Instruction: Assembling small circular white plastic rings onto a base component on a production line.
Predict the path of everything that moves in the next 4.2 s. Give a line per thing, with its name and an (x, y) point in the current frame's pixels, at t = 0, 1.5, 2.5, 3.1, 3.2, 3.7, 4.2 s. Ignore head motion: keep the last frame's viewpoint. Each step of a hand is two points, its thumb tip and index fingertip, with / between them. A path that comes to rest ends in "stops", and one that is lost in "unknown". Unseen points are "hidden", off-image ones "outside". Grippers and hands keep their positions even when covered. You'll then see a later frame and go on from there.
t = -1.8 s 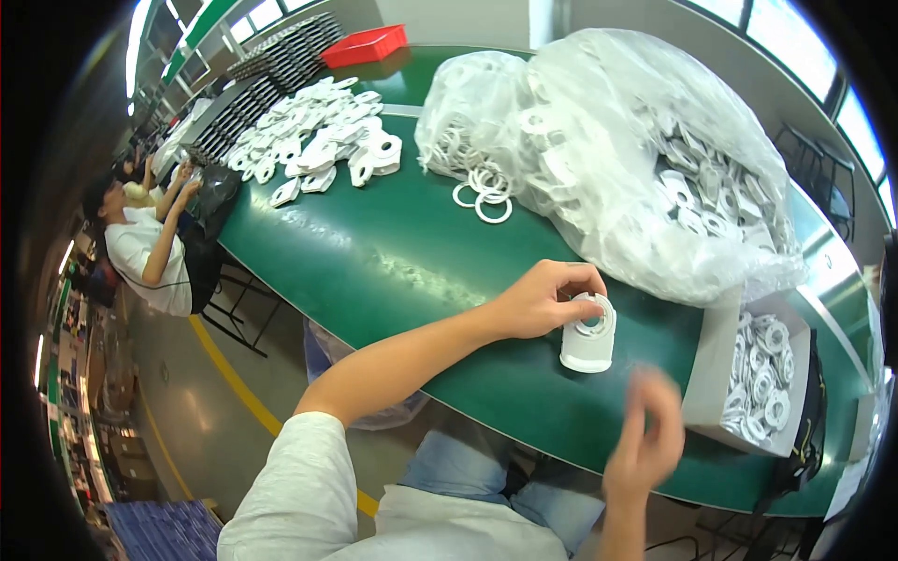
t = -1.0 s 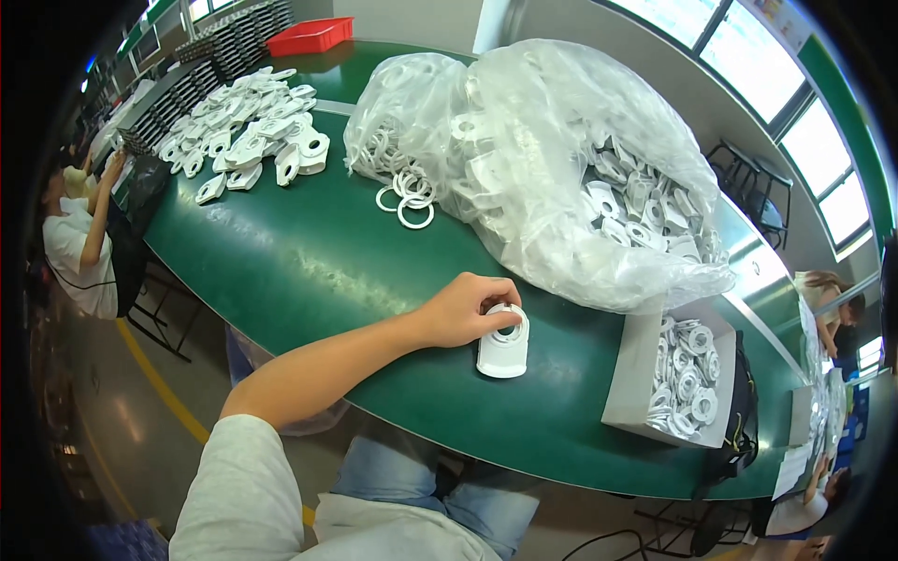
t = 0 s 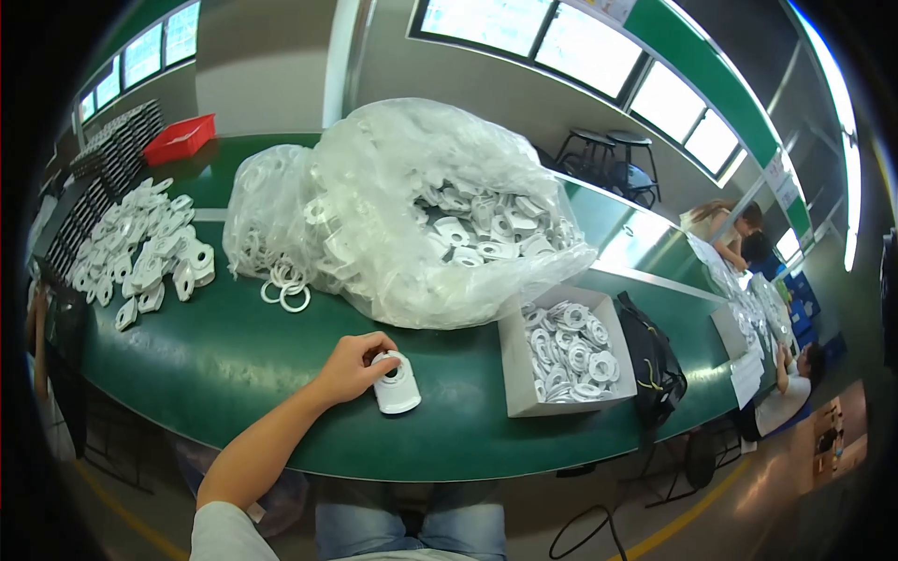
white plastic base housing: (396, 383) (395, 386) (362, 416) (273, 349) (200, 298) (214, 265) (214, 265)
left hand: (396, 363)/(392, 357) (398, 364)/(400, 361) (365, 419)/(358, 379) (254, 327)/(258, 330) (183, 275)/(186, 276) (543, 333)/(546, 330) (558, 288)/(565, 282)
right hand: (513, 531)/(513, 523) outside (379, 422)/(368, 409) (381, 423)/(376, 409) (368, 430)/(361, 424) (361, 440)/(358, 434) (358, 448)/(353, 437)

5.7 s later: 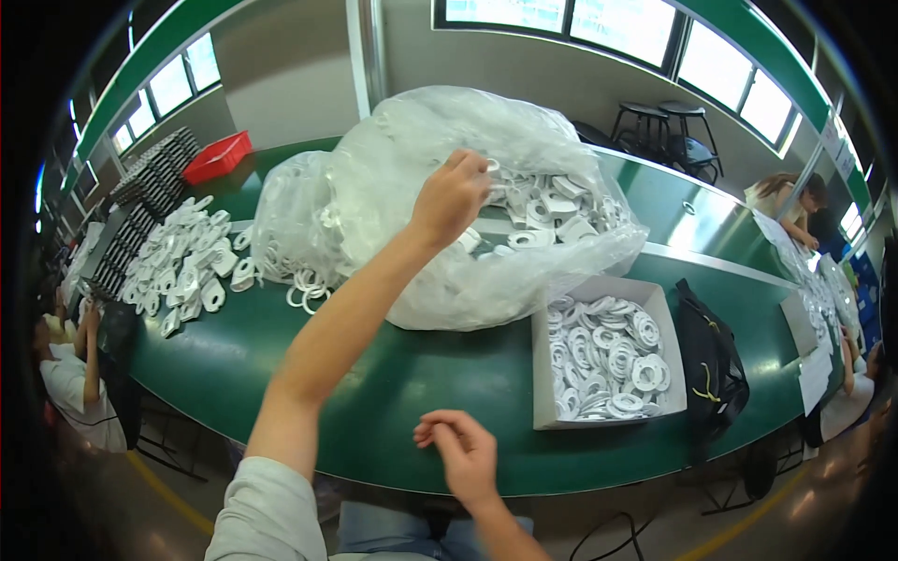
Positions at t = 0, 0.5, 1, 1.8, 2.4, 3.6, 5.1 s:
white plastic base housing: hidden (429, 327) (425, 356) (421, 353) (423, 354) (424, 345) (426, 363)
white plastic disc insert: hidden (429, 365) (422, 341) (417, 339) (418, 341) (421, 331) (422, 350)
thin white plastic ring: hidden hidden (309, 302) (303, 309) (302, 303) (410, 329) (413, 343)
left hand: (485, 190)/(483, 186) (428, 371)/(437, 348) (413, 346)/(420, 313) (302, 303)/(304, 294) (325, 287)/(321, 280) (399, 330)/(398, 329) (413, 346)/(421, 334)
right hand: (436, 425)/(423, 417) (442, 344)/(428, 337) (432, 361)/(422, 357) (423, 345)/(417, 350) (426, 344)/(418, 350) (427, 347)/(419, 337) (431, 339)/(424, 355)

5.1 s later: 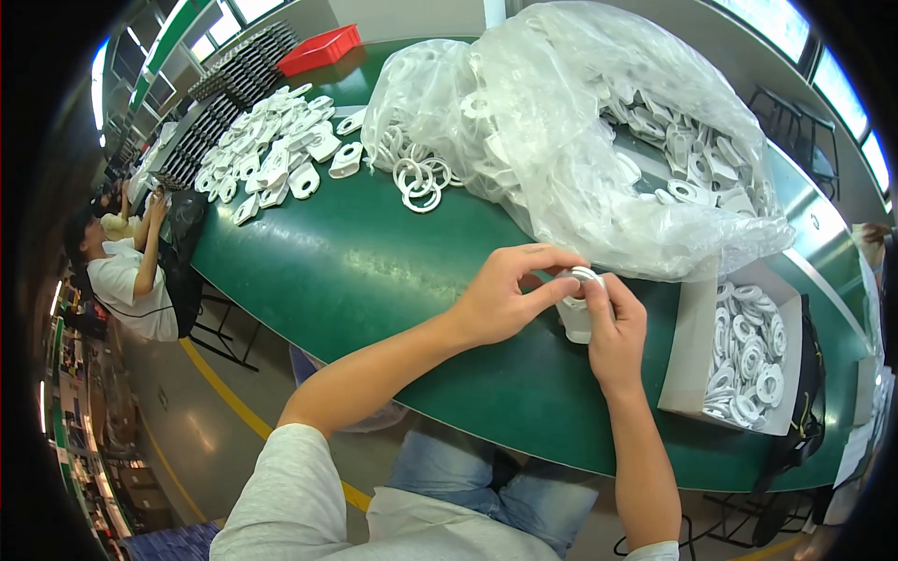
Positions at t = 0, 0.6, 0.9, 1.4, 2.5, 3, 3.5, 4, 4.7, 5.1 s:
white plastic base housing: (578, 304) (577, 310) (363, 256) hidden hidden hidden hidden hidden hidden hidden
white plastic disc insert: (578, 288) (578, 293) (357, 238) hidden hidden hidden hidden hidden hidden hidden
thin white plastic ring: (584, 279) (577, 290) (357, 235) hidden hidden hidden hidden hidden hidden hidden
white plastic base housing: hidden hidden hidden hidden (600, 241) (554, 273) (548, 290) (558, 298) (550, 307) (557, 296)
white plastic disc insert: hidden hidden hidden hidden hidden hidden (679, 230) (565, 276) (552, 289) (559, 277)
left hand: (571, 281)/(582, 268) (570, 308)/(585, 270) (351, 232)/(360, 222) (634, 248)/(662, 239) (586, 232)/(586, 216) (722, 308)/(723, 297) (679, 243)/(679, 230) (556, 269)/(559, 253) (403, 176)/(406, 168) (515, 190)/(521, 180)
right hand: (593, 278)/(574, 294) (606, 283)/(579, 300) (570, 287)/(555, 305) (544, 296)/(543, 306) (617, 264)/(581, 239) (545, 278)/(551, 256) (553, 293)/(549, 266) (568, 291)/(557, 276) (559, 296)/(549, 290) (569, 286)/(554, 279)

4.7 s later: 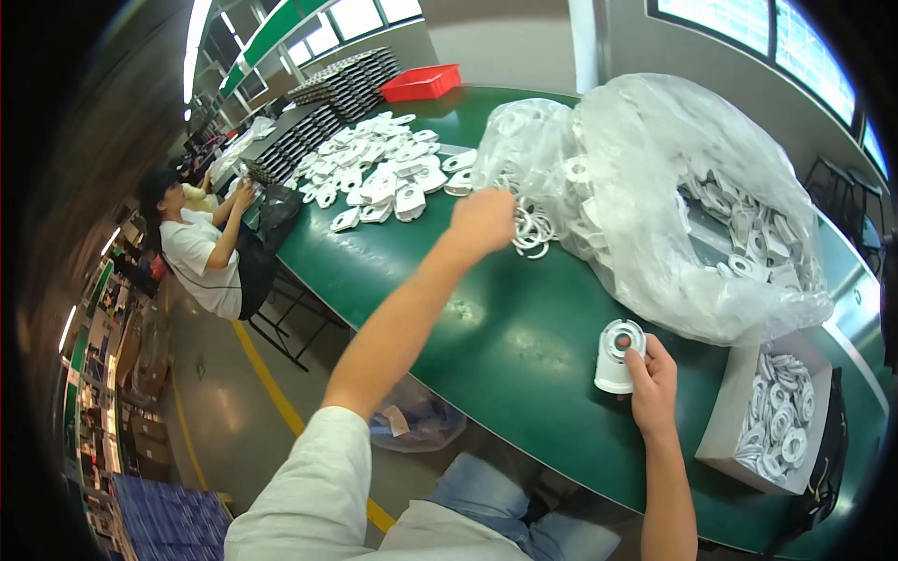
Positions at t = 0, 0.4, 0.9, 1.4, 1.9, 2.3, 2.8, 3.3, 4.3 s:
white plastic base housing: (619, 356) (626, 347) (625, 348) (626, 350) (623, 348) (629, 352) (645, 358) (636, 363) hidden
white plastic disc insert: (623, 341) (630, 331) (630, 335) (632, 336) (627, 333) (632, 337) (648, 345) (639, 348) hidden
thin white plastic ring: hidden (607, 264) (633, 326) (635, 332) (628, 330) (633, 334) (649, 341) (642, 343) hidden
left hand: (505, 221)/(508, 214) (608, 251)/(613, 243) (625, 315)/(626, 310) (628, 318)/(631, 309) (619, 321)/(625, 307) (624, 324)/(629, 319) (637, 334)/(640, 331) (643, 350)/(650, 334) (372, 164)/(369, 171)
right hand: (628, 348)/(620, 342) (638, 340)/(626, 332) (629, 359)/(630, 325) (627, 355)/(630, 325) (621, 348)/(625, 320) (622, 356)/(630, 325) (660, 337)/(645, 338) (660, 338)/(643, 350) (623, 340)/(608, 353)

